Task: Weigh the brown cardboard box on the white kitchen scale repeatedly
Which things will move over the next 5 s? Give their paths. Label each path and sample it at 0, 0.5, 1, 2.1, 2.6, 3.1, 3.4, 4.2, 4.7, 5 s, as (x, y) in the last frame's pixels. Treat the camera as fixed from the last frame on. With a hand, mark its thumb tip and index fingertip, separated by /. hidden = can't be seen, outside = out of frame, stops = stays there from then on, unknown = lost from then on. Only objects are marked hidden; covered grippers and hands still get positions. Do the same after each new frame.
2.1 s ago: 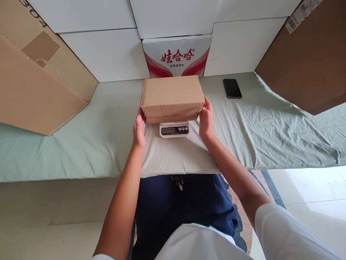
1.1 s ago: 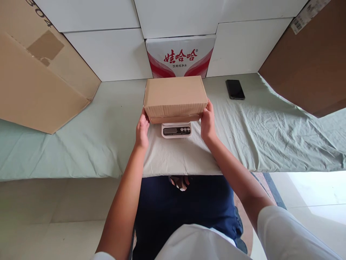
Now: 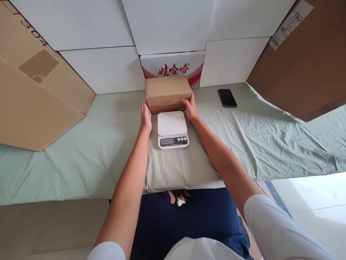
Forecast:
small brown cardboard box: (168, 94) (168, 95) (168, 95) (168, 94) (171, 91) (170, 107) stops
left hand: (143, 103)/(150, 99) (140, 101)/(150, 97) (116, 104)/(130, 98) (140, 101)/(149, 98) (130, 111)/(148, 101) (131, 130)/(144, 118) (134, 133)/(144, 120) (137, 134)/(141, 120) (118, 132)/(126, 115) (119, 130)/(126, 114)

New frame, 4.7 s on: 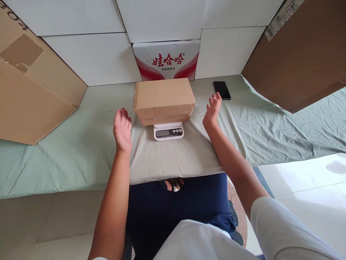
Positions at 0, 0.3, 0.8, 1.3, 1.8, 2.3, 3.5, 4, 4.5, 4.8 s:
small brown cardboard box: (164, 101) (164, 101) (164, 101) (164, 101) (164, 101) (164, 101) (164, 101) (163, 80) (164, 86) (164, 86)
left hand: (114, 123)/(121, 107) (115, 122)/(121, 106) (114, 123)/(121, 107) (115, 124)/(121, 107) (117, 124)/(123, 107) (120, 123)/(126, 106) (132, 126)/(140, 110) (130, 98)/(142, 91) (140, 92)/(145, 89) (96, 96)/(109, 91)
right hand: (215, 98)/(217, 91) (210, 100)/(212, 93) (209, 100)/(208, 95) (208, 100)/(206, 98) (204, 101)/(204, 98) (203, 101)/(202, 98) (194, 104)/(190, 97) (186, 86)/(184, 76) (180, 88)/(180, 80) (216, 77)/(215, 73)

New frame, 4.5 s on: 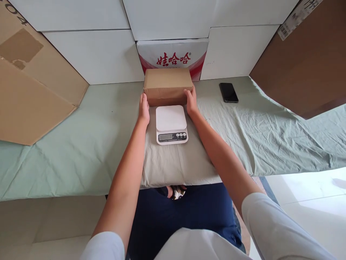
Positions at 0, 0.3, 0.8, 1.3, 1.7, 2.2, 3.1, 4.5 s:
small brown cardboard box: (168, 87) (168, 87) (168, 87) (168, 87) (168, 87) (169, 87) (168, 88) (171, 103)
left hand: (143, 93)/(149, 89) (97, 96)/(111, 91) (98, 94)/(118, 88) (123, 93)/(135, 90) (133, 93)/(142, 91) (137, 92)/(147, 90) (131, 109)/(144, 97) (112, 125)/(124, 110)
right hand: (185, 89)/(186, 81) (224, 78)/(223, 74) (215, 85)/(213, 82) (207, 87)/(205, 84) (198, 87)/(196, 84) unknown

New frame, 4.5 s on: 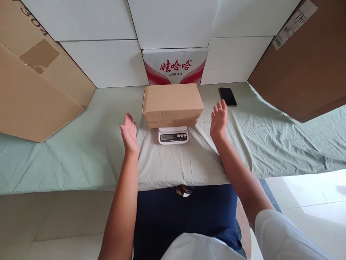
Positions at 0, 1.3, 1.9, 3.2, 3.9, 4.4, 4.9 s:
small brown cardboard box: (172, 105) (172, 105) (172, 105) (170, 90) stops
left hand: (118, 125)/(128, 111) (126, 123)/(134, 112) (126, 123)/(136, 111) (151, 95)/(155, 94) (141, 95)/(149, 93) (132, 96)/(139, 92) (141, 95)/(150, 93)
right hand: (219, 109)/(221, 99) (209, 110)/(206, 104) (209, 110)/(205, 104) (186, 91)/(188, 84) (193, 88)/(192, 84) (196, 90)/(197, 88) (190, 92)/(189, 88)

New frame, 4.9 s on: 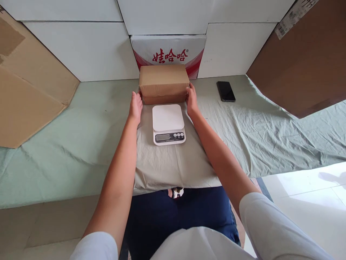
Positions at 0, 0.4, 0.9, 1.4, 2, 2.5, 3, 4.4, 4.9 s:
small brown cardboard box: (164, 84) (164, 84) (165, 84) (165, 85) (165, 81) (168, 94) (168, 102) stops
left hand: (131, 90)/(142, 88) (135, 90)/(142, 87) (135, 89)/(144, 88) (136, 89)/(143, 87) (136, 88)/(144, 86) (122, 130)/(141, 110) (122, 134)/(142, 115) (109, 133)/(130, 112) (128, 136)/(142, 114)
right hand: (187, 86)/(185, 81) (184, 87)/(184, 85) (183, 88)/(182, 86) (184, 88)/(182, 87) (183, 84)/(182, 81) (194, 119)/(194, 101) (191, 123)/(191, 106) (211, 110)/(209, 99) (196, 118)/(189, 107)

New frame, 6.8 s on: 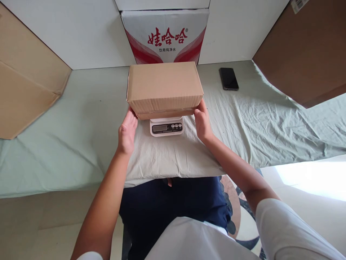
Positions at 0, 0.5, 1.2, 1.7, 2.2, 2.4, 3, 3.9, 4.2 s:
small brown cardboard box: (164, 90) (165, 90) (165, 90) (165, 90) (163, 74) (161, 61) (162, 70) stops
left hand: (121, 124)/(137, 104) (116, 122)/(130, 101) (115, 123)/(130, 101) (116, 124)/(131, 101) (117, 102)/(135, 87) (123, 72)/(137, 70) (116, 76)/(130, 74) (128, 78)/(140, 76) (126, 77)/(138, 76)

